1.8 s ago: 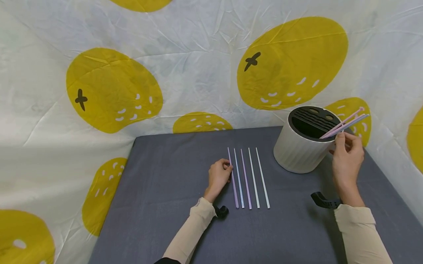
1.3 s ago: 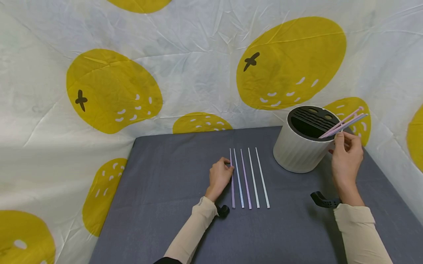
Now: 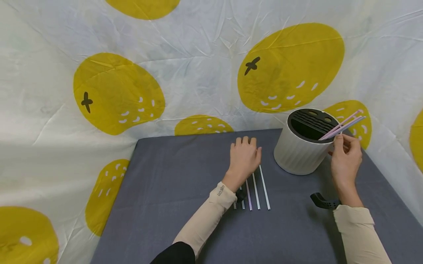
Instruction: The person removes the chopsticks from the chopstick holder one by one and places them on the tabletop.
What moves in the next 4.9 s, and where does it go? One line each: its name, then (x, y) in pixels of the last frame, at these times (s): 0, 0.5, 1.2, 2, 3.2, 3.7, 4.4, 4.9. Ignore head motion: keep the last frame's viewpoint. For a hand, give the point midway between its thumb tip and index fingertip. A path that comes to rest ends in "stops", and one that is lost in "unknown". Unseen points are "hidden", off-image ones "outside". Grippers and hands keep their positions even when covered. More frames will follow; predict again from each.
pink chopstick: (339, 126) (339, 126) (339, 126) (329, 126) (255, 129) (235, 154) (224, 173) (225, 177)
left hand: (262, 145) (316, 133) (339, 135) (332, 127) (262, 120) (240, 141) (228, 160) (228, 164)

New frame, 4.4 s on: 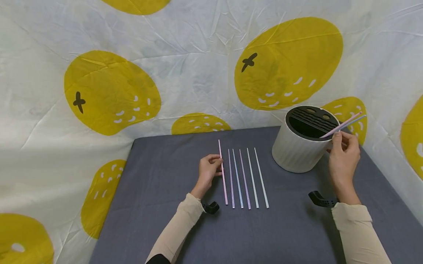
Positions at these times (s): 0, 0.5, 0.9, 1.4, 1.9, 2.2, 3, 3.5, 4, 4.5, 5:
pink chopstick: (339, 127) (339, 127) (339, 127) (339, 127) (339, 127) (339, 127) (339, 127) (339, 128) (334, 125) (331, 123) (327, 122)
left hand: (226, 159) (226, 163) (226, 165) (230, 162) (258, 144) (285, 137) (331, 134) (333, 135) (333, 128) (337, 124) (335, 123)

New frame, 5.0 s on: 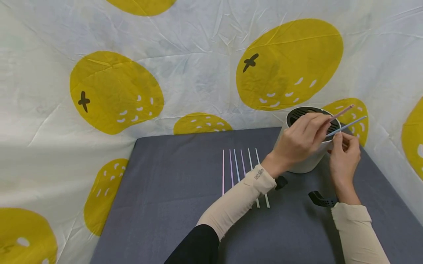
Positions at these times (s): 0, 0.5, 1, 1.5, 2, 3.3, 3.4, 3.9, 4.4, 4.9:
pink chopstick: (327, 121) (308, 121) (271, 120) (247, 133) (228, 152) (217, 175) (217, 175) (216, 177) (218, 176) (221, 170)
left hand: (336, 121) (313, 121) (278, 119) (251, 126) (231, 142) (221, 166) (221, 166) (220, 167) (223, 165) (251, 144)

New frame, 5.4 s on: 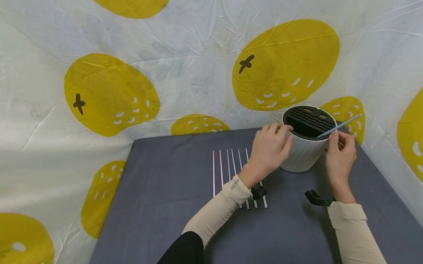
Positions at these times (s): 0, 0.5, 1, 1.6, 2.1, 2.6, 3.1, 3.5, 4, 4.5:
blue chopstick: (338, 126) (338, 126) (338, 127) (340, 122) (318, 125) (258, 126) (220, 150) (212, 161) (206, 175) (205, 179)
left hand: (298, 132) (336, 128) (341, 128) (350, 122) (328, 124) (265, 124) (227, 134) (217, 145) (210, 158) (209, 162)

